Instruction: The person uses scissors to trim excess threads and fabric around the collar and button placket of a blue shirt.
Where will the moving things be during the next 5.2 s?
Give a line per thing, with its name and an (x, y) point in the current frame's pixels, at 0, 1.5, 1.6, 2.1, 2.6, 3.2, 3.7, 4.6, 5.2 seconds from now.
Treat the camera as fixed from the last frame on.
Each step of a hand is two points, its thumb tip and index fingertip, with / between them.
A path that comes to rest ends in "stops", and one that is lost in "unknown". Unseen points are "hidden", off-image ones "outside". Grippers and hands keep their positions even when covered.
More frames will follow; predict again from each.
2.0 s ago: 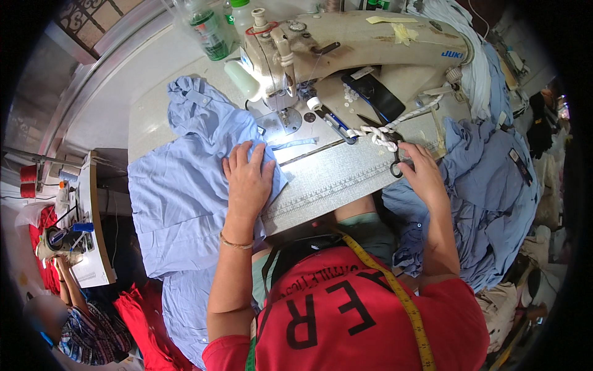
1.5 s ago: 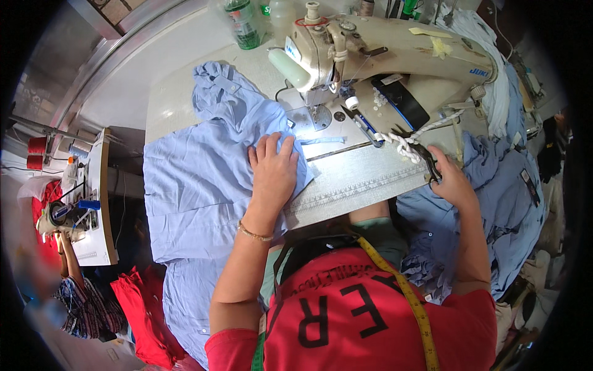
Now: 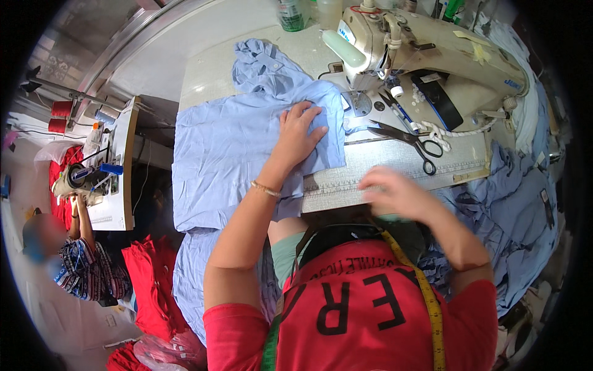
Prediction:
light blue button shirt: (255, 144) (255, 139) (256, 139) (268, 145) (269, 142) (267, 142) (267, 143) (266, 141) (273, 139)
left hand: (322, 131)/(317, 111) (259, 155)/(258, 156) (264, 164)/(263, 162) (306, 198)/(302, 179) (318, 206)/(307, 184) (316, 205)/(307, 178) (313, 204)/(306, 179) (315, 203)/(310, 177) (317, 200)/(310, 177)
right hand: (367, 195)/(365, 180) (311, 186)/(313, 147) (327, 171)/(325, 140) (359, 174)/(351, 145) (348, 171)/(351, 136) (349, 169)/(346, 148) (350, 170)/(349, 161) (354, 172)/(353, 162) (355, 171)/(354, 163)

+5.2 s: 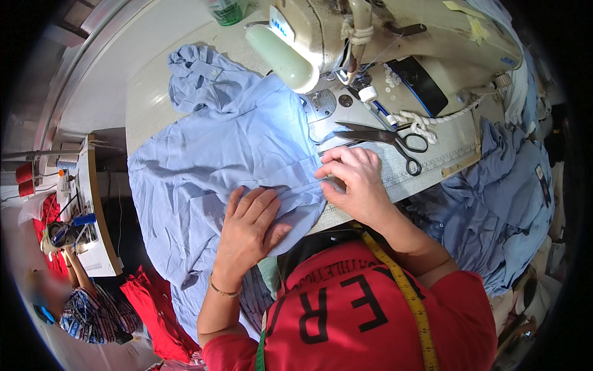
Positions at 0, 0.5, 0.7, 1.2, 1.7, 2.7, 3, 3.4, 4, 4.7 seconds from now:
light blue button shirt: (227, 165) (230, 167) (229, 168) (222, 171) (215, 182) (211, 184) stops
large black scissors: (388, 137) (388, 137) (388, 137) (388, 137) (391, 141) (350, 218) (346, 214) stops
left hand: (289, 227)/(277, 202) (287, 229)/(276, 206) (288, 228)/(276, 205) (300, 173)/(303, 150) (299, 188)/(289, 159) (301, 181)/(294, 149) stops
right hand: (328, 185)/(325, 176) (328, 188)/(326, 180) (327, 189)/(325, 176) (362, 176)/(360, 152) (419, 173)/(410, 140) (357, 252)/(355, 238) (351, 248)/(350, 233) (349, 247)/(348, 231) (350, 248)/(349, 232) (348, 253)/(350, 237)

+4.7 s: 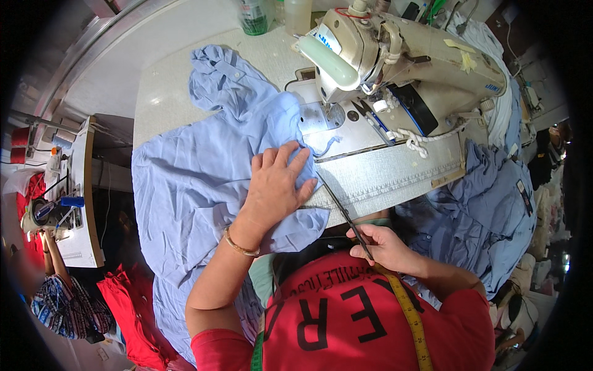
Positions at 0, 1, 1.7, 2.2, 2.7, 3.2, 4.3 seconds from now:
right hand: (348, 252)/(348, 239) (345, 245)/(345, 236) (343, 250)/(343, 241) (340, 243)/(339, 235) (337, 242)/(337, 236) (336, 240)/(334, 239) (334, 238)/(331, 242)

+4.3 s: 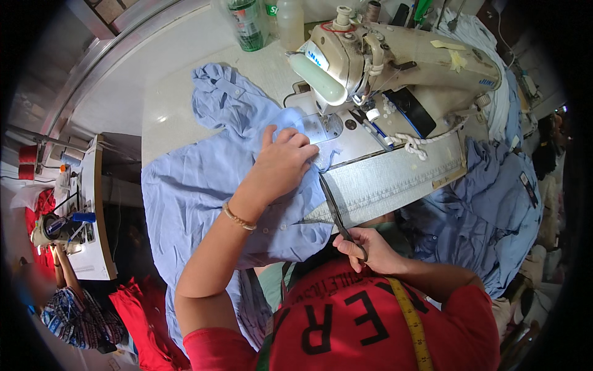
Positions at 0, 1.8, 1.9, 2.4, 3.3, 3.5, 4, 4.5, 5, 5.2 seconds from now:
large black scissors: (337, 219) (343, 205) (340, 203) (330, 195) (326, 201) (326, 204) (326, 203) (321, 200) (319, 196) (319, 194)
left hand: (305, 163)/(311, 151) (303, 125)/(303, 118) (302, 123)/(303, 116) (291, 129)/(292, 117) stops
right hand: (338, 244)/(336, 247) (346, 232)/(349, 238) (345, 229)/(349, 237) (332, 214)/(341, 226) (325, 224)/(330, 228) (323, 226)/(329, 232) (323, 223)/(329, 233) (319, 215)/(327, 230) (318, 214)/(325, 227) (319, 212)/(324, 225)

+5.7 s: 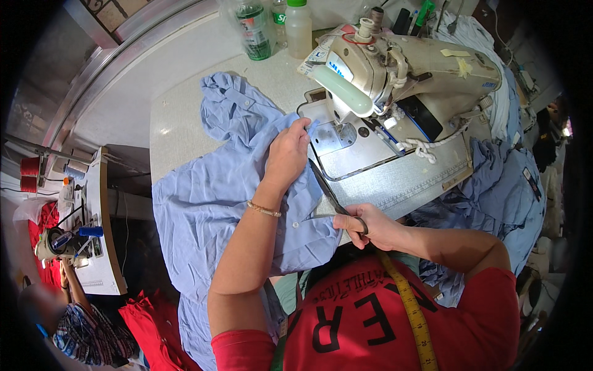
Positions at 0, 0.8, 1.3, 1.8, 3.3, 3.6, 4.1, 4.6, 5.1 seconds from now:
light blue button shirt: (241, 194) (237, 197) (239, 198) (231, 197) stops
large black scissors: (335, 200) (363, 192) (355, 196) (333, 189) (321, 179) (321, 180) (326, 187) (327, 179) (317, 180)
left hand: (306, 138)/(307, 124) (298, 162)/(303, 154) (298, 159)/(295, 153) (282, 157)/(274, 132) (281, 153)/(271, 125) (281, 153)/(272, 126) (281, 155)/(275, 128) (275, 152)/(270, 124) (272, 147)/(264, 121)
right hand: (334, 219)/(340, 230) (370, 204)/(361, 220) (356, 221)/(358, 225) (333, 225)/(353, 203) (319, 212)/(339, 199) (319, 212)/(339, 198) (323, 224)/(343, 207) (326, 219)/(346, 189) (313, 216)/(335, 194)

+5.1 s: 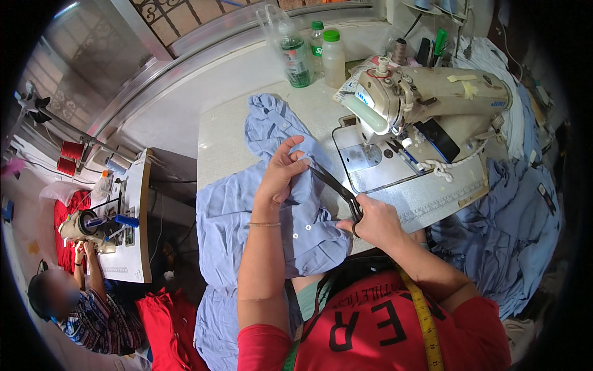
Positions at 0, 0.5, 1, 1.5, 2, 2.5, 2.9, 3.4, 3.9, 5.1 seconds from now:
large black scissors: (346, 194) (343, 192) (342, 200) (343, 199) (344, 199) (346, 199) (346, 200) (350, 198) (411, 186) (359, 228)
left hand: (308, 162)/(302, 140) (310, 163)/(302, 139) (309, 165)/(299, 139) (310, 166)/(297, 138) (310, 166)/(297, 138) (310, 167)/(297, 138) (310, 167)/(298, 137) (312, 166)/(300, 139) (341, 176)/(346, 169) (333, 162)/(335, 156)
right hand: (340, 225)/(360, 207) (336, 223)/(357, 209) (334, 231)/(356, 220) (333, 228)/(355, 217) (335, 226)/(356, 217) (338, 227)/(357, 217) (339, 232)/(359, 217) (345, 231)/(367, 215) (409, 215)/(422, 200) (369, 254)/(362, 229)

